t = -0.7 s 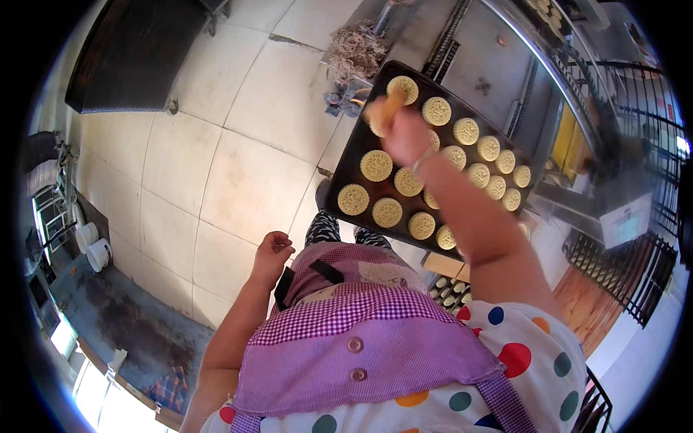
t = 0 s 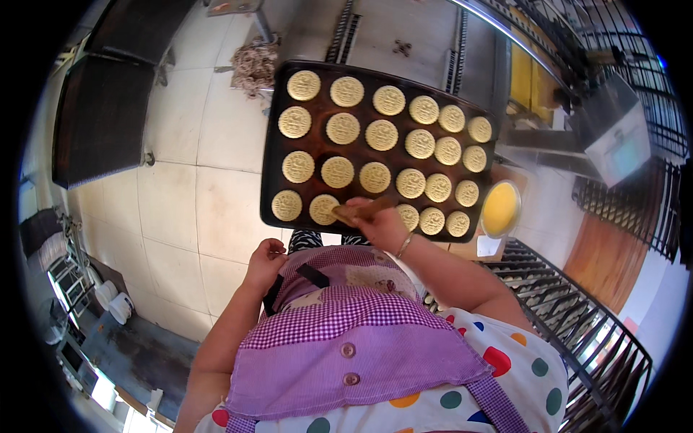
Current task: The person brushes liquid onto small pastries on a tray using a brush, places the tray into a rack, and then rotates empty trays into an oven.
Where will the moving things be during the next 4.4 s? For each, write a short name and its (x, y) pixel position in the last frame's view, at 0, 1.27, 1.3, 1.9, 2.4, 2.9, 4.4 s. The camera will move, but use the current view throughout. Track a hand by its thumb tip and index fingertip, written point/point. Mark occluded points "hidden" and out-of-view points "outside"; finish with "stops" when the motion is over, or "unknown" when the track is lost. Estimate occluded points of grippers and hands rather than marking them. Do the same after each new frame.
wooden-handled pastry brush: (362, 210) (477, 243) (469, 246) (487, 241) (495, 244) hidden (465, 202)
black baking tray of round pastries: (383, 153) (383, 153) (383, 153) (383, 153) (383, 153) (381, 153) (427, 301)
left hand: (286, 258)/(282, 247) (312, 254)/(310, 243) (308, 253)/(306, 243) (260, 244)/(259, 232) (234, 179)/(227, 175) (248, 169)/(256, 175) (437, 240)/(444, 236)
right hand: (357, 221)/(351, 206) (465, 239)/(468, 230) (457, 247)/(462, 237) (478, 239)/(486, 235) (488, 240)/(492, 235) (472, 225)/(455, 221) (380, 362)/(372, 351)

